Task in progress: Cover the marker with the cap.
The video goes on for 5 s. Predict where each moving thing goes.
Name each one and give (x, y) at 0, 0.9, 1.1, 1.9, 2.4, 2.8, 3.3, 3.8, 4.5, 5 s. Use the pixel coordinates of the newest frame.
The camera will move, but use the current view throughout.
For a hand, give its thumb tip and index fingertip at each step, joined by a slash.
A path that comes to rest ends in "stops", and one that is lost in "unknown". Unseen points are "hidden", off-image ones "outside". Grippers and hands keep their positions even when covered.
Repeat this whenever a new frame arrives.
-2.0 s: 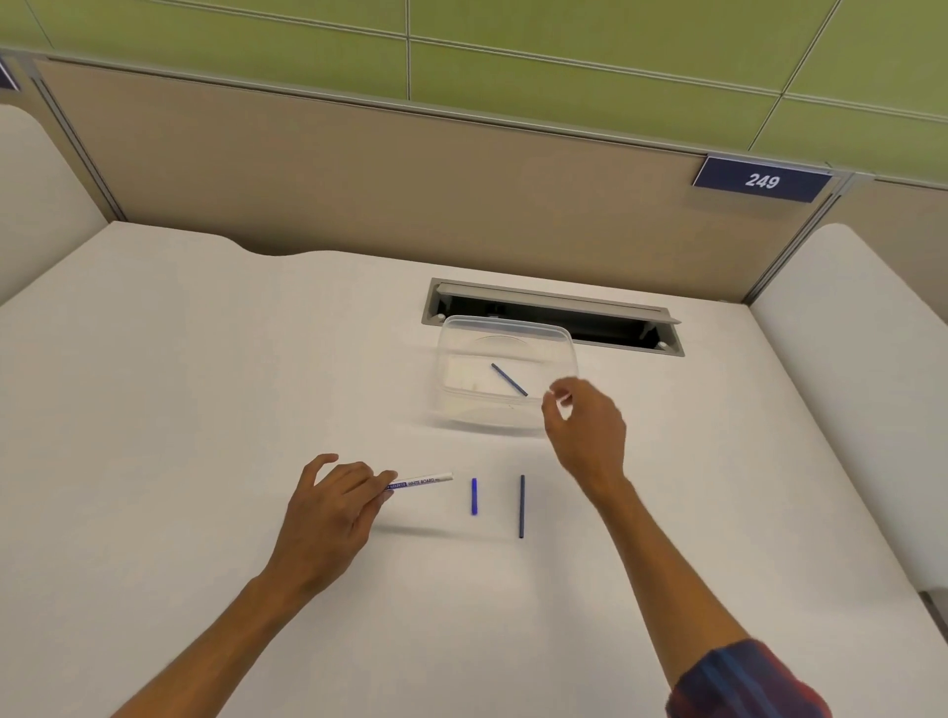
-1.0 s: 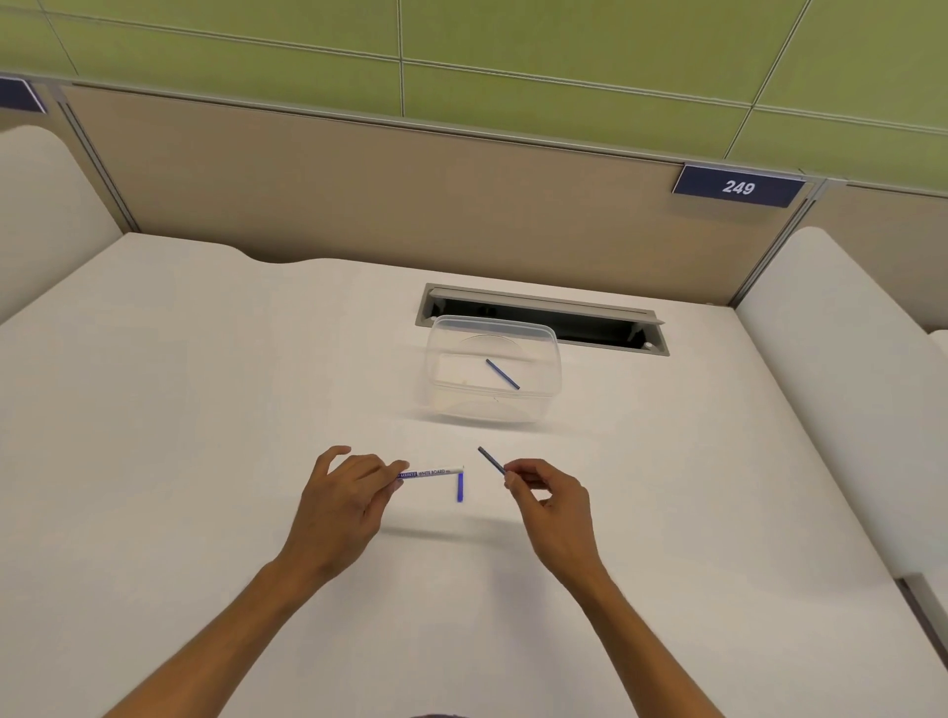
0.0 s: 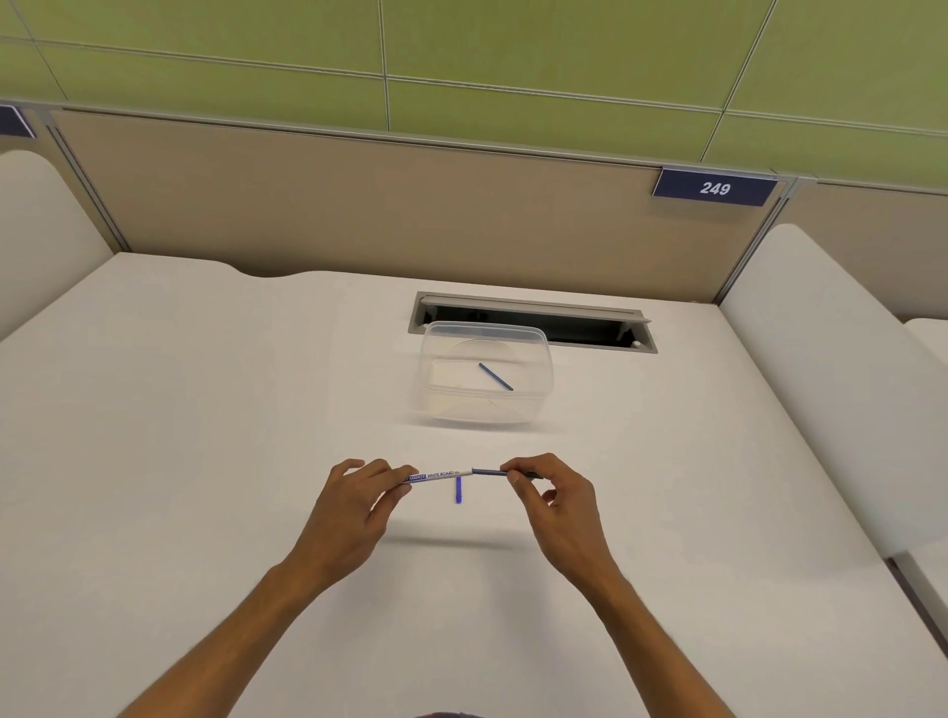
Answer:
small blue end cap: (458, 489) (458, 489) (458, 489) (454, 483) (467, 452) (478, 448) (474, 454) (477, 456) (478, 460) (482, 464)
left hand: (403, 484)/(418, 474) (420, 501)/(429, 502) (414, 501)/(425, 502) (404, 499)/(412, 490) (397, 490)/(407, 485) (399, 486)/(409, 482) (398, 480)/(408, 479) (399, 479)/(411, 477) (409, 477)/(419, 480) (409, 478)/(418, 479)
right hand: (514, 475)/(503, 471) (481, 455)/(479, 455) (488, 448)/(478, 453) (458, 485)/(464, 494) (483, 457)/(476, 456) (496, 451)/(487, 448) (495, 455)/(485, 451) (497, 453)/(485, 452) (488, 453)/(479, 460) (485, 447)/(490, 478)

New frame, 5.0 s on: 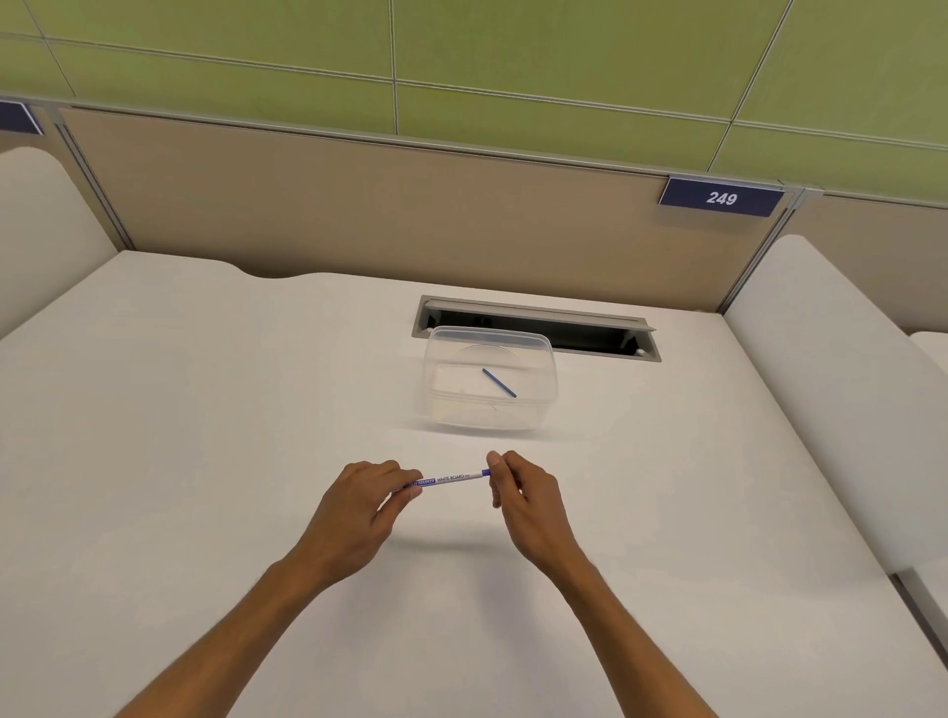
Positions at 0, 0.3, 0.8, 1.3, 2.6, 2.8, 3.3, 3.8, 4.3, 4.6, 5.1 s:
white and blue marker: (440, 480) (437, 480) (440, 478) (442, 470) (451, 466) (455, 466) stops
small blue end cap: (486, 472) (484, 473) (488, 474) hidden hidden hidden hidden hidden (500, 459) hidden hidden
left hand: (413, 485)/(422, 486) (414, 485)/(422, 485) (414, 483)/(423, 483) (414, 474)/(422, 473) (423, 468)/(434, 463) stops
right hand: (490, 455)/(494, 486) (493, 470)/(486, 478) (492, 456)/(500, 497) (493, 462)/(488, 476) (502, 454)/(505, 492) (505, 446)/(521, 504) (504, 459)/(503, 472) (509, 440)/(524, 496) (505, 456)/(504, 466) (508, 458)/(508, 477) (505, 457)/(503, 479)

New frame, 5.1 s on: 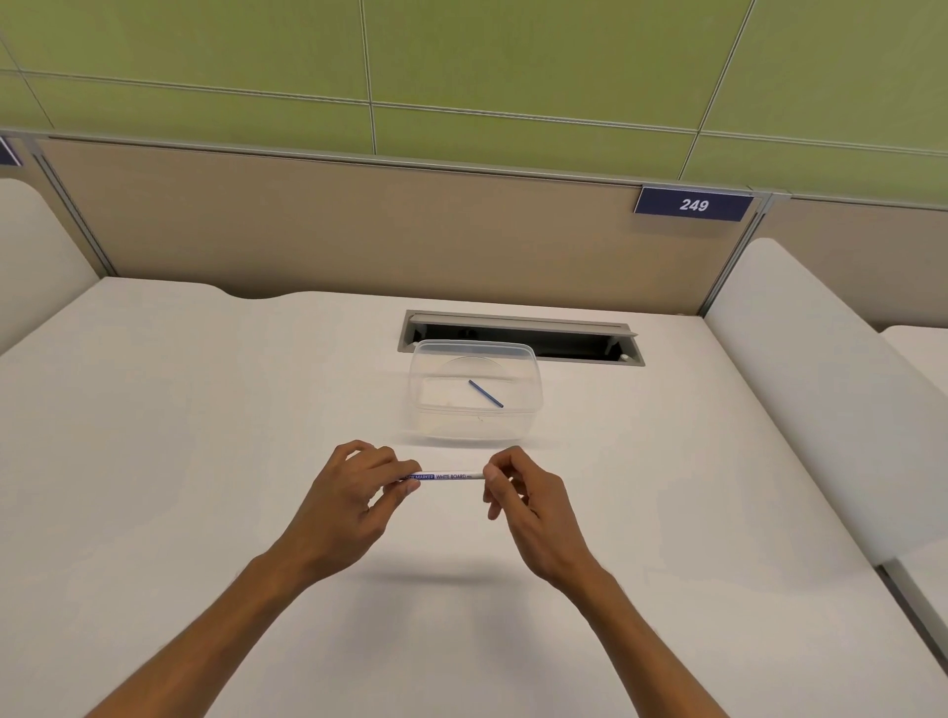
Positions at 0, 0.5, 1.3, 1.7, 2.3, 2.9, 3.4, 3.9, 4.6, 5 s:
left hand: (413, 478)/(420, 475) (412, 478)/(420, 476) (416, 480)/(422, 483) (422, 483)/(419, 492) (420, 483)/(415, 497) (421, 486)/(405, 493) stops
right hand: (488, 468)/(488, 489) (493, 466)/(496, 503) (491, 470)/(490, 493) (491, 467)/(501, 511) (492, 471)/(491, 487) (491, 468)/(503, 510) (487, 470)/(487, 486) (486, 467)/(487, 499) (486, 469)/(494, 512) (479, 463)/(485, 496)

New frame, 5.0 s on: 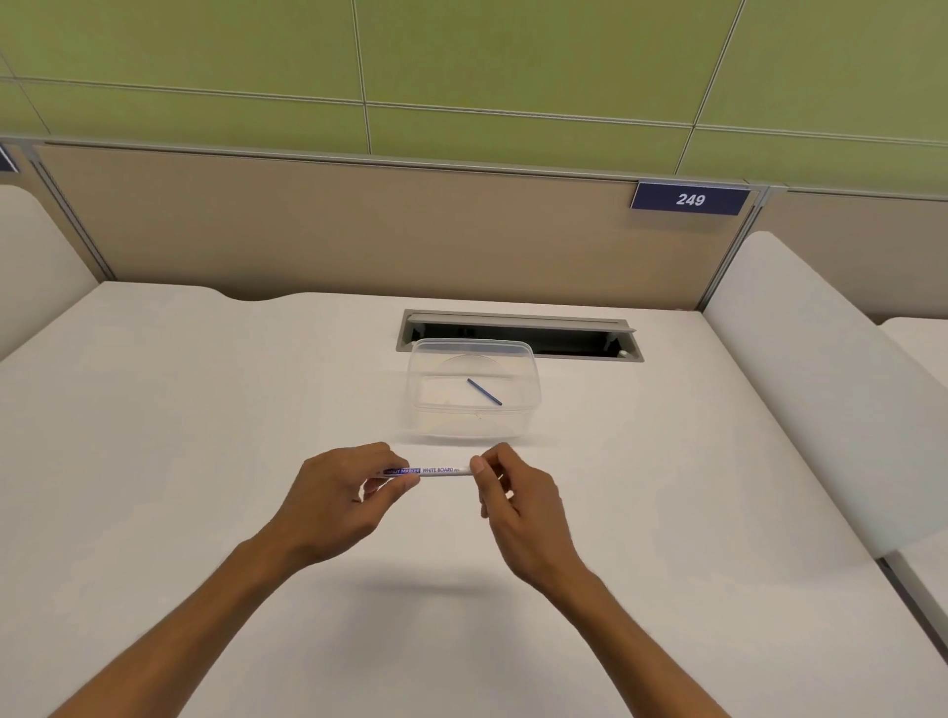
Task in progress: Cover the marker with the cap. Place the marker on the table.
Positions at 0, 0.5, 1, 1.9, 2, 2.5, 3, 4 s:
white and blue marker: (432, 471) (454, 468) (460, 518) hidden hidden hidden hidden hidden
small blue end cap: hidden (493, 427) (473, 459) hidden hidden hidden hidden hidden
left hand: (411, 476)/(403, 488) (435, 494)/(458, 489) (459, 534)/(463, 532) (411, 570)/(404, 518) stops
right hand: (475, 460)/(481, 493) (476, 433)/(471, 431) (472, 439)/(474, 491) (494, 493)/(505, 509) stops

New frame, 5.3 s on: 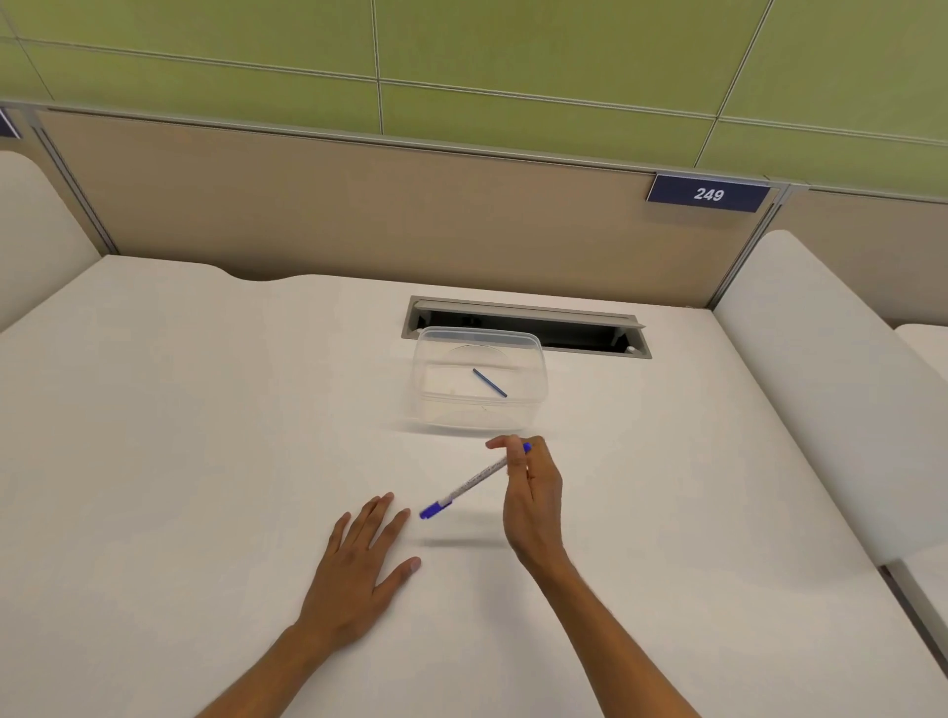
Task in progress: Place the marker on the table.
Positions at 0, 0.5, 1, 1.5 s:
white and blue marker: (476, 480) (488, 497) (478, 516) (474, 519)
small blue end cap: (527, 447) (520, 528) (496, 552) (470, 578)
right hand: (518, 442)/(491, 454) (497, 511)/(500, 507) (474, 535)/(496, 555) (468, 522)/(484, 538)

